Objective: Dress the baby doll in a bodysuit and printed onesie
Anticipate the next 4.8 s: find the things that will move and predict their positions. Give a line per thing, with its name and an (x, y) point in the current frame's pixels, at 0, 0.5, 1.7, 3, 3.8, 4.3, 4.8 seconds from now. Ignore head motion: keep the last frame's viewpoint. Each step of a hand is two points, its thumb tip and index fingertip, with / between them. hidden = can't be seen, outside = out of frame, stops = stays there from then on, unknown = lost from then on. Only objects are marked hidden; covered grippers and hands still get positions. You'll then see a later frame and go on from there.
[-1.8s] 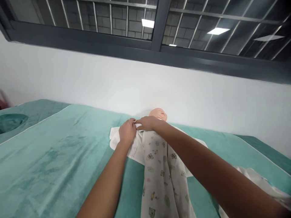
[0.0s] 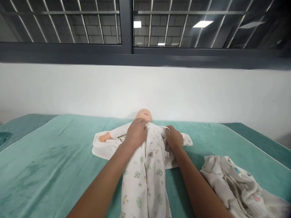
baby doll: (145, 131) (139, 129) (132, 131) (135, 133) stops
bear-print baby pants: (145, 173) (145, 173) (145, 173) (140, 179) (139, 178) (140, 185) (140, 204)
white baby top with pale print: (167, 151) (170, 150) (167, 150) (171, 157) stops
left hand: (144, 128)/(148, 125) (161, 135)/(161, 134) (154, 131)/(154, 128) (130, 134)/(126, 136) (127, 133)/(123, 141) (128, 141)/(123, 146) (120, 165)/(115, 170)
right hand: (168, 130)/(167, 129) (170, 130)/(167, 128) (178, 127)/(181, 125) (144, 137)/(147, 135) (144, 136)/(153, 138) (149, 153)/(151, 150) (149, 154)/(155, 159)

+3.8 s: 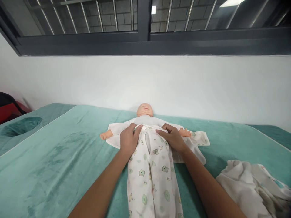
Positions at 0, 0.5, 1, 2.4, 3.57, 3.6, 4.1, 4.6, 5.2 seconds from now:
baby doll: (147, 125) (147, 125) (147, 125) (147, 125) (147, 125) (147, 125) (147, 125) (147, 125) (148, 135)
bear-print baby pants: (151, 171) (152, 179) (152, 210) outside hidden hidden hidden outside (103, 204)
left hand: (140, 126)/(136, 134) (141, 134)/(136, 139) (132, 156)/(128, 160) (132, 217)/(126, 213) unknown
right hand: (157, 130)/(166, 134) (162, 148)/(164, 146) (162, 149)/(168, 154) (169, 212)/(174, 210) unknown

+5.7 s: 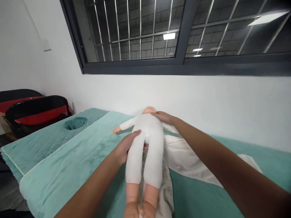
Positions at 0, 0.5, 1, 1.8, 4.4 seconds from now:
baby doll: (148, 130) (121, 128) (121, 132) stops
bear-print baby pants: (164, 185) (164, 185) (152, 213) outside hidden
white baby top with pale print: (184, 157) (184, 157) (186, 165) hidden hidden
left hand: (141, 131)/(146, 136) (111, 129)/(114, 134) (131, 190)/(155, 179) (199, 177)/(198, 165) (189, 201)/(183, 183)
right hand: (151, 114)/(150, 116) (131, 116)/(133, 115) (176, 141)/(180, 144) outside/(204, 182) unknown

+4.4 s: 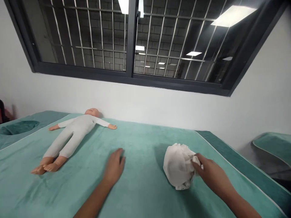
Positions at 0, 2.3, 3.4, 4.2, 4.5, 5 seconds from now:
white baby top with teal-print sleeves: (176, 167) (140, 181) (147, 186) (133, 158) (151, 174) (137, 154)
teal-print baby pants: (187, 162) (206, 167) stops
left hand: (120, 156)/(121, 150) (125, 214)/outside (138, 137)/(138, 143) (118, 147)/(122, 146) (118, 138)/(124, 134) (96, 134)/(104, 128)

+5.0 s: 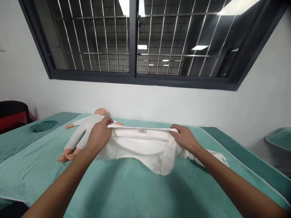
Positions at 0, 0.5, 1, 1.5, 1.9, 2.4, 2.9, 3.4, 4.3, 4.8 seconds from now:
white baby top with teal-print sleeves: (142, 145) (143, 152) (140, 149) (139, 147) (138, 146) (140, 146) (141, 146) (140, 143) stops
left hand: (107, 128)/(113, 124) (121, 130)/(120, 131) (133, 136)/(133, 136) (132, 136)/(132, 127) (130, 137)/(131, 128) (135, 134)/(133, 130) (135, 135)/(134, 130) (136, 133)/(134, 126) (135, 137)/(133, 132) (127, 157)/(131, 149)
right hand: (173, 132)/(170, 134) (164, 135)/(159, 133) (144, 137)/(145, 137) (145, 135)/(141, 131) (143, 137)/(143, 134) (144, 138)/(148, 132) (148, 134)/(148, 129) (143, 135)/(149, 127) (142, 135)/(147, 131) (144, 152)/(145, 144)

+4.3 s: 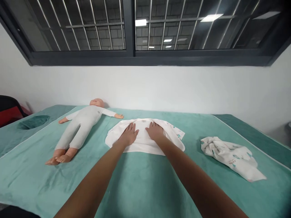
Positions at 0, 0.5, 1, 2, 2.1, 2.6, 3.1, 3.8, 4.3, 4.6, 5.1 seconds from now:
left hand: (138, 131)/(135, 125) (130, 156)/(134, 145) (120, 152)/(123, 153) (113, 134)/(113, 137) (111, 132)/(110, 134) (119, 125)/(121, 120) (116, 127)/(118, 124) (128, 129)/(129, 124) stops
right hand: (147, 128)/(151, 122) (150, 149)/(151, 139) (160, 154)/(160, 157) (180, 127)/(178, 123) (173, 128)/(172, 124) (166, 132)/(165, 126) (175, 131)/(173, 126) (183, 126)/(184, 128) (187, 129)/(187, 127) (183, 125)/(185, 121) (182, 126)/(181, 120)

